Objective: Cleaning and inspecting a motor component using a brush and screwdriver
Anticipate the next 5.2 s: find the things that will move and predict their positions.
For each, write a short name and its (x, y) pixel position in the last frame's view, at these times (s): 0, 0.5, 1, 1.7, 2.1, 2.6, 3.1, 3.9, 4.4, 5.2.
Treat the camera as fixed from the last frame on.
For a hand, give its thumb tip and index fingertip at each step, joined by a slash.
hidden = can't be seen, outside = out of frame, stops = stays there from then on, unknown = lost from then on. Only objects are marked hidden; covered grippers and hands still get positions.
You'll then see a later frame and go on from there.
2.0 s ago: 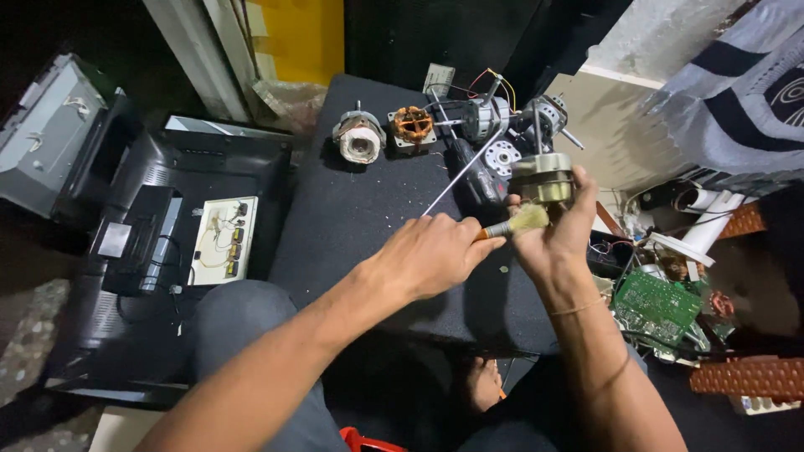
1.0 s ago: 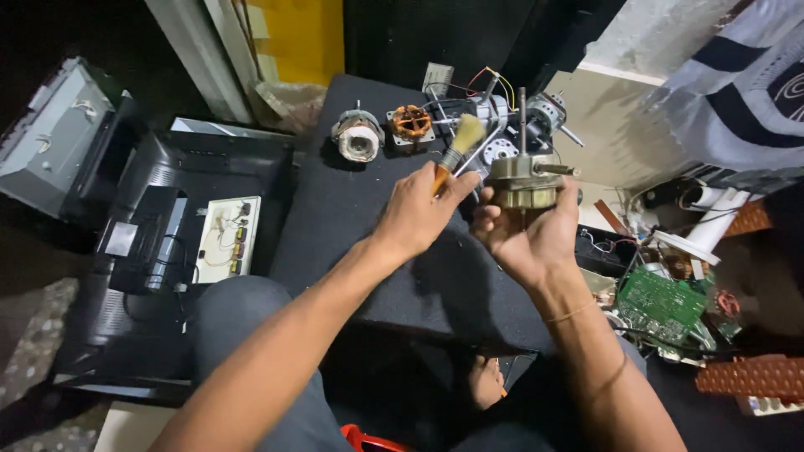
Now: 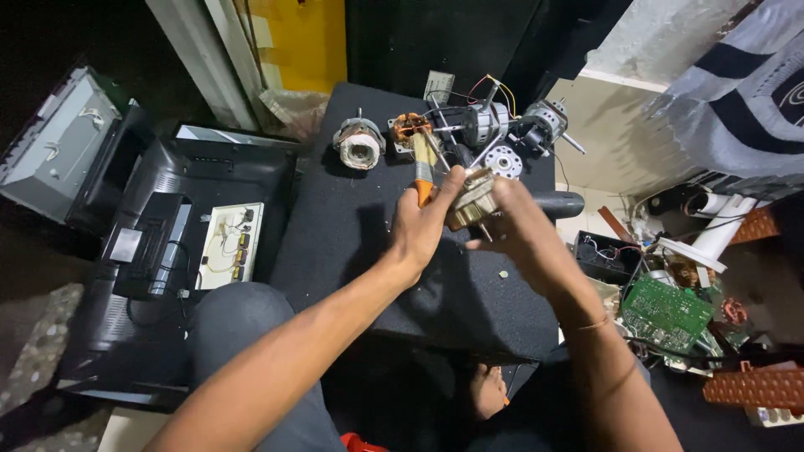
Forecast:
brass-colored fan motor: (474, 198) (522, 191) (516, 197) (531, 189) (514, 195) (518, 193) (520, 191) (512, 192) (520, 188) (527, 178)
orange-handled paintbrush: (423, 185) (436, 162) (478, 210) (467, 224) (485, 209) (479, 215) (468, 220) (474, 213) (465, 212) (479, 197)
left hand: (468, 170)/(451, 202) (430, 158)/(455, 190) (491, 217)/(466, 226) (478, 228)/(446, 246) (492, 214)/(462, 229) (488, 221)/(455, 227) (478, 227)/(445, 236) (485, 220)/(453, 222) (476, 220)/(441, 230) (490, 203)/(463, 226)
right hand: (501, 180)/(483, 176) (558, 161)/(530, 173) (548, 162)/(519, 177) (563, 153)/(542, 166) (545, 156)/(521, 172) (549, 165)/(526, 179) (553, 168)/(530, 181) (541, 163)/(517, 180) (555, 159)/(531, 174) (570, 152)/(519, 173)

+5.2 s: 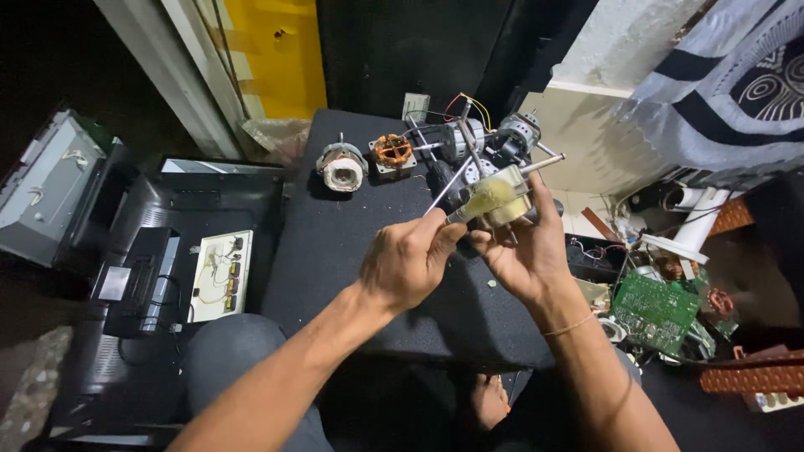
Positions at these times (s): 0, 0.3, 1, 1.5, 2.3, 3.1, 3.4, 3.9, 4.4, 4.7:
brass-colored fan motor: (500, 197) (487, 204) (512, 195) (517, 196) (513, 197) (507, 195) (513, 195) (528, 193) (506, 201) (488, 213)
orange-handled paintbrush: (452, 220) (452, 225) (455, 222) (455, 219) (461, 226) (452, 221) (419, 211) (442, 231) (416, 196) (413, 190)
left hand: (462, 226)/(441, 248) (461, 233)/(444, 254) (465, 231)/(439, 247) (465, 228)/(434, 233) (477, 237)/(439, 237) (468, 227)/(439, 233) (432, 213)/(410, 246) (445, 199)/(415, 263) (448, 187)/(437, 222) (466, 205)/(449, 200)
right hand: (537, 171)/(494, 192) (510, 188)/(485, 201) (552, 174)/(486, 186) (553, 176)/(494, 187) (550, 169)/(492, 181) (545, 172)/(487, 187) (557, 170)/(493, 184) (576, 169)/(508, 178) (558, 179)/(475, 196) (528, 186)/(451, 203)

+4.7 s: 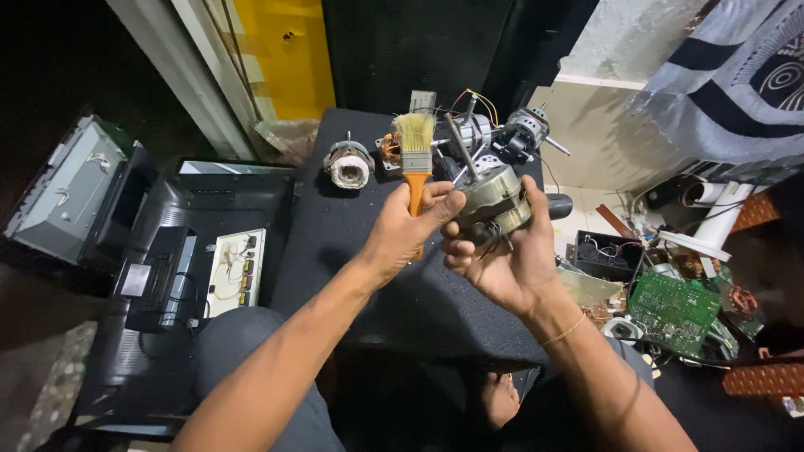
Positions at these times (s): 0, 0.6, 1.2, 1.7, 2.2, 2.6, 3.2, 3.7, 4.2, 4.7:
brass-colored fan motor: (492, 205) (475, 216) (453, 213) (449, 215) (449, 214) (453, 210) (436, 232) (421, 223) (409, 216) (379, 187)
orange-handled paintbrush: (416, 182) (418, 183) (407, 182) (405, 187) (407, 185) (403, 178) (387, 177) (371, 167) (365, 156) (338, 167)
left hand: (469, 197)/(454, 192) (466, 195)/(439, 204) (451, 185)/(433, 200) (448, 171)/(431, 194) (447, 177)/(435, 193) (447, 184)/(443, 181) (417, 171)/(402, 203) (387, 164)/(423, 170) (377, 155)/(399, 168) (350, 153)/(386, 153)
right hand: (533, 177)/(455, 195) (513, 187)/(442, 230) (495, 189)/(426, 227) (486, 198)/(430, 235) (478, 203)/(433, 233) (436, 242)/(440, 224) (426, 265)/(442, 196) (421, 260)/(445, 189) (462, 223)/(463, 209) (452, 214)/(445, 208)

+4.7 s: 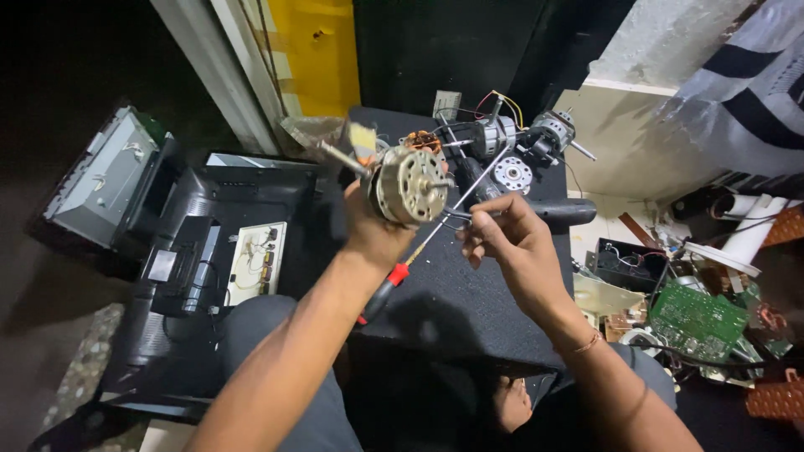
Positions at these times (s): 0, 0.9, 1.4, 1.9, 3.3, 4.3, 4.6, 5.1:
brass-colored fan motor: (406, 185) (433, 193) (447, 195) (461, 204) (475, 220) (493, 232) (508, 222) (546, 232)
orange-handled paintbrush: (366, 163) (402, 222) (413, 223) (419, 211) (430, 195) (401, 208) (407, 215) (391, 232)
long screwdriver with red and black handle: (433, 232) (433, 232) (433, 232) (433, 232) (433, 232) (433, 232) (433, 232) (457, 231)
left hand: (378, 150)/(414, 150) (408, 197)/(433, 194) (414, 198)/(446, 201) (429, 201)/(448, 217) (452, 202)/(456, 224) (444, 226)/(387, 208) (428, 225)/(391, 196) (436, 253)/(425, 229)
right hand: (479, 214)/(472, 208) (469, 223)/(469, 216) (501, 211)/(499, 205) (555, 184)/(545, 184) (482, 219)/(494, 185) (493, 222)/(497, 213) (527, 206)/(514, 199) (564, 220)/(564, 210)

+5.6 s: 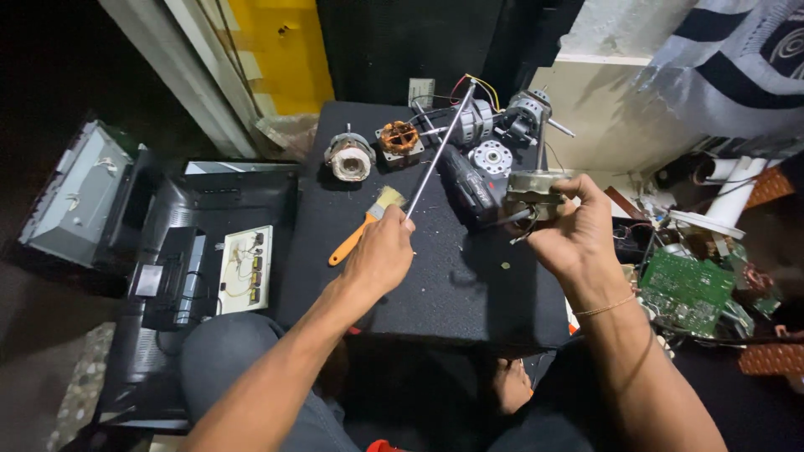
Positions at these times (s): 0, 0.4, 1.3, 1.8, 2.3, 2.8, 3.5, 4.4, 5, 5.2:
brass-colored fan motor: (536, 197) (514, 191) (487, 197) (456, 207) (404, 195) (413, 207) (411, 207) (403, 207) stops
long screwdriver with red and black handle: (410, 213) (394, 223) (411, 208) (366, 249) stops
left hand: (404, 223)/(406, 231) (392, 234)/(393, 239) (415, 224)/(402, 217) (445, 183)/(446, 175) (351, 160)/(388, 168) (365, 156)/(397, 170) (361, 153)/(389, 164) (342, 157)/(388, 175) (389, 160)/(398, 178) (388, 158)/(393, 174)
right hand: (555, 182)/(552, 181) (536, 179)/(530, 172) (513, 196)/(498, 172) (482, 211)/(467, 174) (449, 212)/(448, 197) (433, 228)/(436, 247) (430, 228)/(434, 254) (429, 231)/(421, 250) (428, 223)/(425, 253) (424, 228)/(428, 254)

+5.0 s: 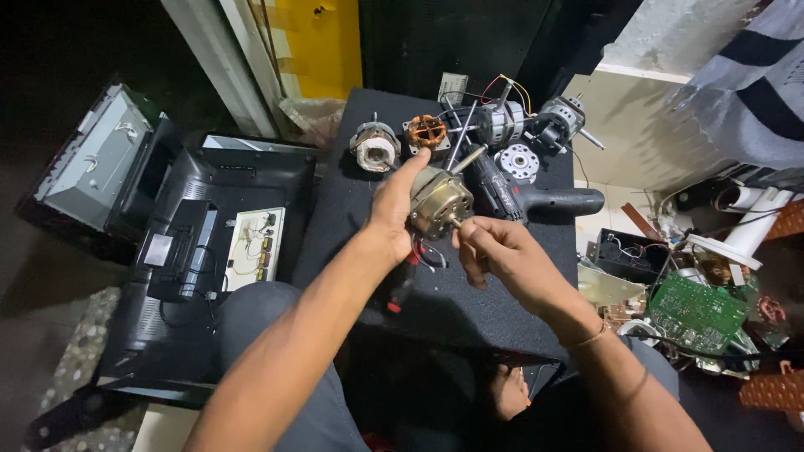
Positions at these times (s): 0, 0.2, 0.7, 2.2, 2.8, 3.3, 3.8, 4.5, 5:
left hand: (427, 153)/(432, 172) (427, 151)/(427, 167) (401, 153)/(427, 166) (415, 144)/(451, 179) (413, 151)/(457, 181) (411, 137)/(450, 167) (407, 138)/(441, 160) (414, 142)/(442, 170) (414, 149)/(445, 177)
right hand: (466, 222)/(459, 252) (460, 226)/(462, 253) (479, 214)/(476, 215) (465, 226)/(478, 204) (463, 231)/(478, 205) (466, 232)/(481, 203) (467, 226)/(477, 193) stops

